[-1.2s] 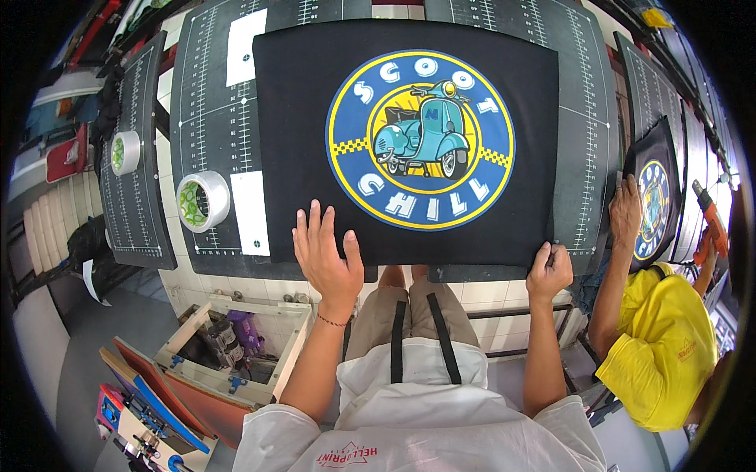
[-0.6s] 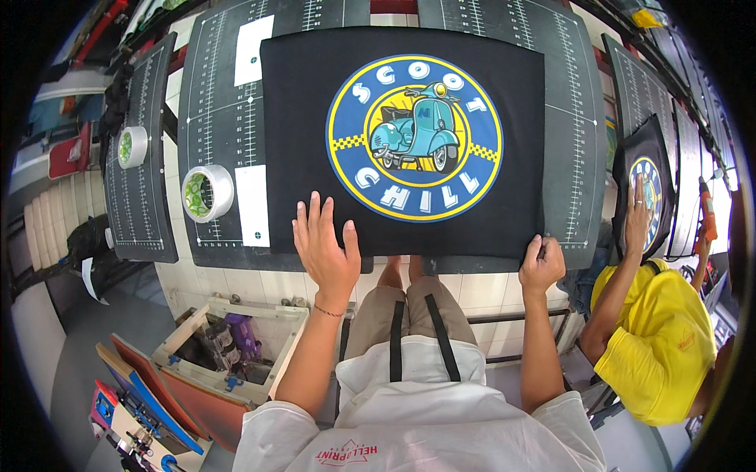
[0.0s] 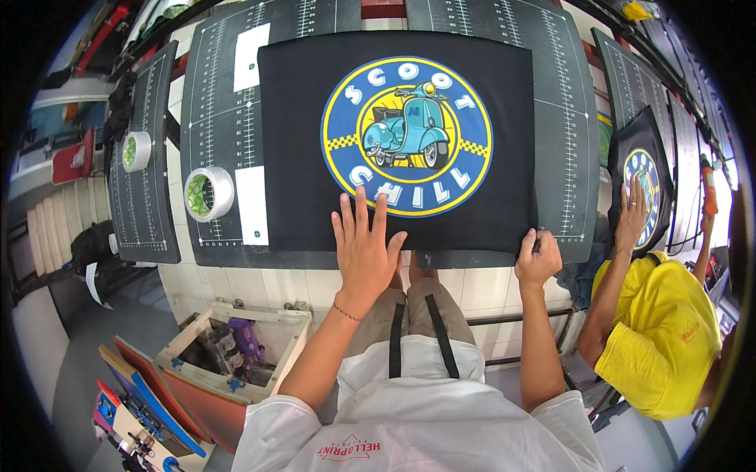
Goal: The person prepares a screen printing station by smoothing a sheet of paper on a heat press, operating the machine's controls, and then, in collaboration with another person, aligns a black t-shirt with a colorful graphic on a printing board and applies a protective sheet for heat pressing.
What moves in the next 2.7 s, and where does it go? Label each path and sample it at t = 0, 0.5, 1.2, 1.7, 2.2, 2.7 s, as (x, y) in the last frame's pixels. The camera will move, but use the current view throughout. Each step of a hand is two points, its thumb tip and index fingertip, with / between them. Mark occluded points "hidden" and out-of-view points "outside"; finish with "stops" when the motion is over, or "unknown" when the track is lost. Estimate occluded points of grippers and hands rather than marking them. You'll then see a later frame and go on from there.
left hand: (402, 232)/(381, 195) (420, 222)/(403, 183) (501, 142)/(482, 99) (423, 83)/(407, 49) (358, 155)/(330, 127) (347, 206)/(311, 183)

